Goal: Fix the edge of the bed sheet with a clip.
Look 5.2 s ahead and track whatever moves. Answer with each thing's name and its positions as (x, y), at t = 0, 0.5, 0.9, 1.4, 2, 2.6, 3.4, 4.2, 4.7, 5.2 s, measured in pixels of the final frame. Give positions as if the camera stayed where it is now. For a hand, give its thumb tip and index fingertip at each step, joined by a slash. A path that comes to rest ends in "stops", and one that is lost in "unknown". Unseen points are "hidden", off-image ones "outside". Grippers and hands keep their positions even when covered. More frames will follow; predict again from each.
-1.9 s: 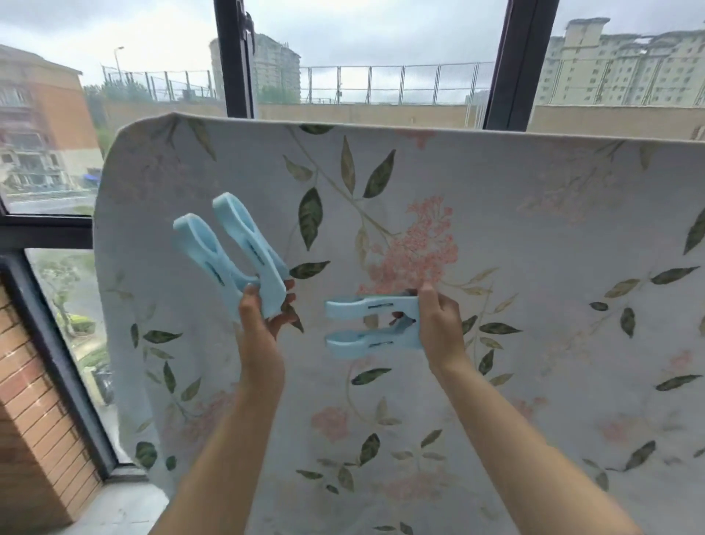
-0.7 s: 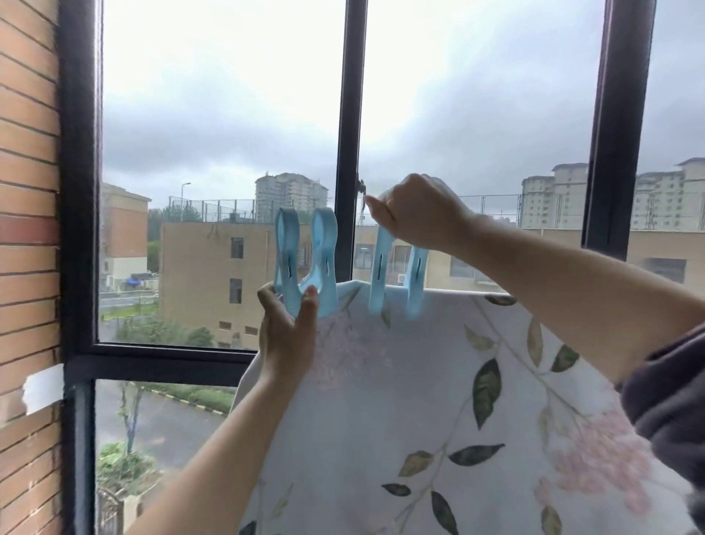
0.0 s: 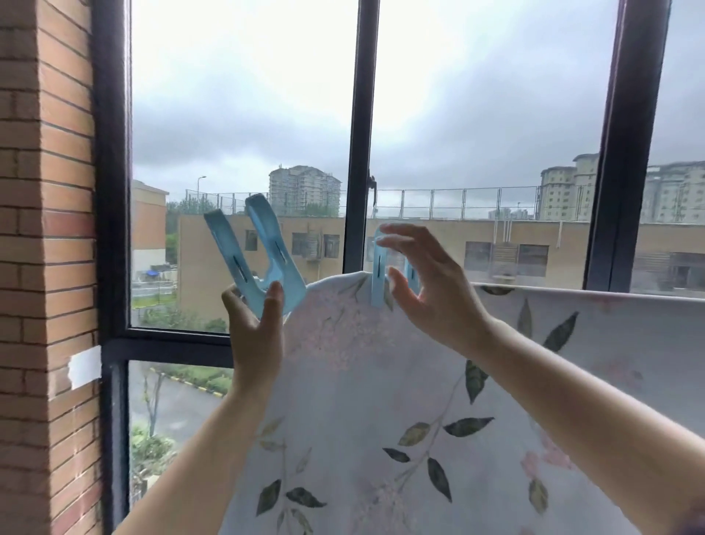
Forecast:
large light blue plastic clip: (257, 260) (361, 383) (347, 444) outside (391, 514) outside (524, 530) outside outside outside
white floral bed sheet: (485, 425) (485, 425) (479, 460) (468, 516) (556, 446) stops
left hand: (279, 284)/(266, 282) (321, 400)/(320, 393) (274, 416)/(275, 411) (245, 457)/(245, 448) (289, 493)/(294, 480) outside (430, 495)/(425, 486) outside/(538, 525) (591, 523)/(537, 483) (646, 505)/(574, 468)
right hand: (386, 267)/(379, 240) (353, 381)/(348, 391) (351, 437)/(357, 448) (375, 530)/outside (394, 507)/(402, 508) outside outside/(543, 530) outside outside outside

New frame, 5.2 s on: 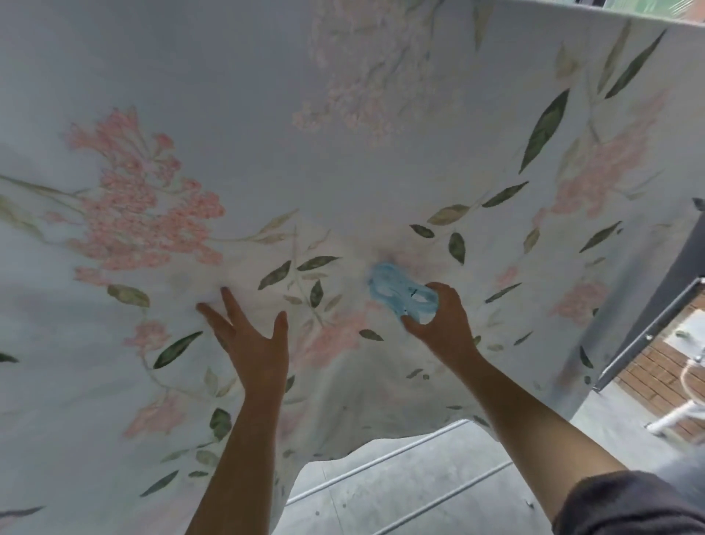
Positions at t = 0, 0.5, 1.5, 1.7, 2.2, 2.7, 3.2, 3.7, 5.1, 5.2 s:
large light blue plastic clip: (404, 293) (502, 282) (625, 288) (626, 282) (677, 276) (675, 278) (697, 277) outside (621, 358) (616, 363)
white floral bed sheet: (331, 237) (331, 237) (331, 237) (331, 237) (331, 237) (331, 237) (541, 215) (561, 219) (495, 319) (488, 320)
left hand: (287, 305)/(227, 288) (374, 304)/(330, 284) (507, 273)/(490, 249) (543, 278)/(529, 254) (587, 289)/(578, 270) (661, 268)/(662, 260) (632, 256)/(620, 256) (651, 253)/(641, 247) (560, 317)/(555, 318) (551, 317)/(542, 312)
right hand: (400, 319)/(423, 294) (493, 300)/(512, 285) (618, 308)/(640, 299) (622, 299)/(636, 285) (676, 290)/(694, 275) (680, 290)/(687, 272) (704, 286)/(704, 268) outside (629, 356)/(627, 360) (624, 361)/(622, 365)

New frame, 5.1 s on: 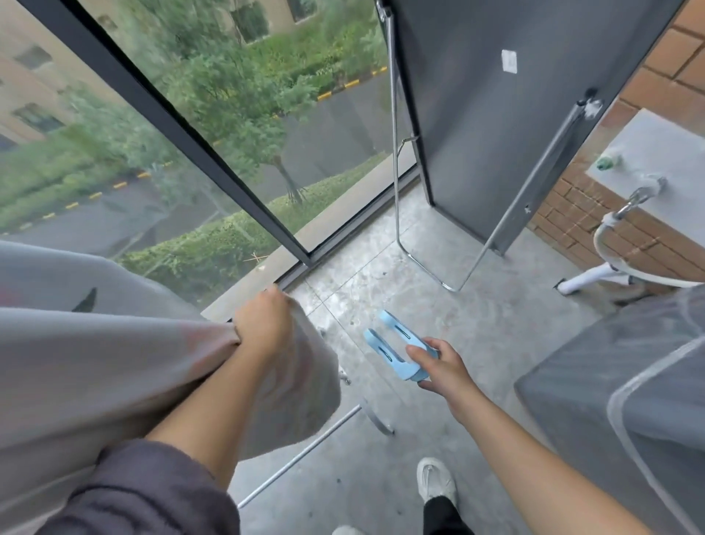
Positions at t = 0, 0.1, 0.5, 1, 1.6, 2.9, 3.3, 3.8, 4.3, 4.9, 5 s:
large light blue plastic clip: (399, 347) (394, 353) (391, 364) (388, 368) (393, 361) hidden hidden hidden hidden hidden hidden
white floral bed sheet: (132, 370) (129, 369) (133, 410) (144, 412) (147, 383) hidden hidden hidden hidden hidden hidden
left hand: (271, 310)/(274, 304) (263, 307)/(262, 288) (289, 390)/(281, 385) (309, 383)/(307, 364) (317, 341)/(315, 328) unknown
right hand: (407, 346)/(417, 340) (403, 352)/(413, 346) (397, 361)/(406, 356) (395, 366)/(404, 362) (402, 358)/(410, 351) unknown

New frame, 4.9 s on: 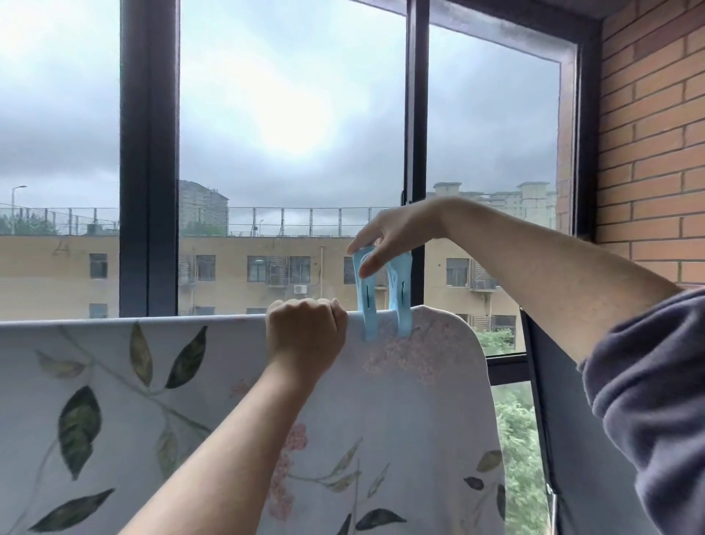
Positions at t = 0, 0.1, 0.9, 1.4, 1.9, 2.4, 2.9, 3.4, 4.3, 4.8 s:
large light blue plastic clip: (384, 289) (384, 289) (398, 289) (410, 291) stops
white floral bed sheet: (242, 430) (244, 434) (297, 445) (275, 470) (301, 495) (295, 501) (270, 506) (279, 499) (245, 509) (243, 503)
left hand: (330, 301)/(316, 333) (329, 300)/(316, 332) (419, 267)/(385, 258) (451, 285)/(442, 260) (473, 316)/(442, 315) (472, 317)/(442, 318) (467, 318)/(440, 317) (472, 318)/(442, 317) (486, 318)/(443, 317) (486, 321)/(452, 322)
right hand: (356, 275)/(346, 253) (359, 272)/(348, 243) (459, 359)/(452, 364) (500, 453)/(476, 442) (519, 455)/(510, 450) (513, 397)/(494, 374) (516, 510)/(501, 516) (514, 454)/(493, 435) (514, 523)/(503, 534) (492, 409)/(486, 413)

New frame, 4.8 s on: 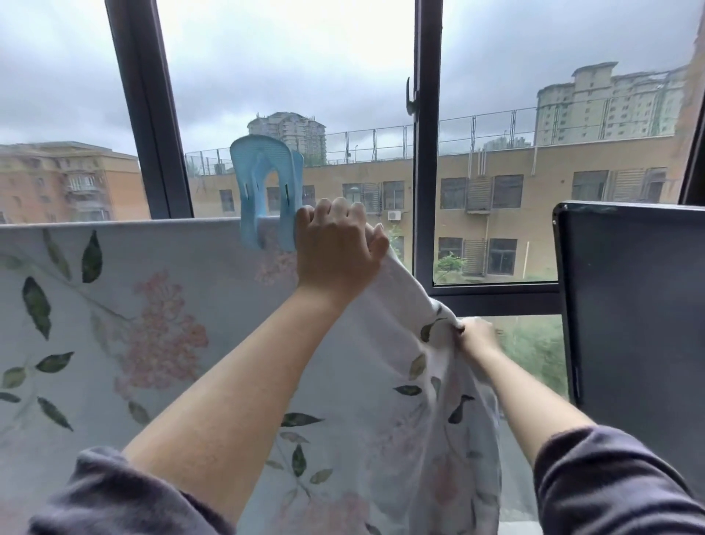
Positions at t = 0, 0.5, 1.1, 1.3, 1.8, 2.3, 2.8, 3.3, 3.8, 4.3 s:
white floral bed sheet: (237, 381) (213, 383) (214, 396) (213, 393) (216, 386) (216, 386) (216, 386) (216, 386) (171, 520) (175, 520)
left hand: (377, 226)/(353, 230) (364, 224)/(345, 225) (326, 491)/(340, 448) outside/(319, 507) outside (127, 463)/(138, 415) outside outside outside outside
right hand: (466, 334)/(461, 338) (381, 385)/(373, 383) (427, 456)/(425, 464) (410, 521)/(406, 499) outside (231, 469)/(234, 416) outside outside outside outside

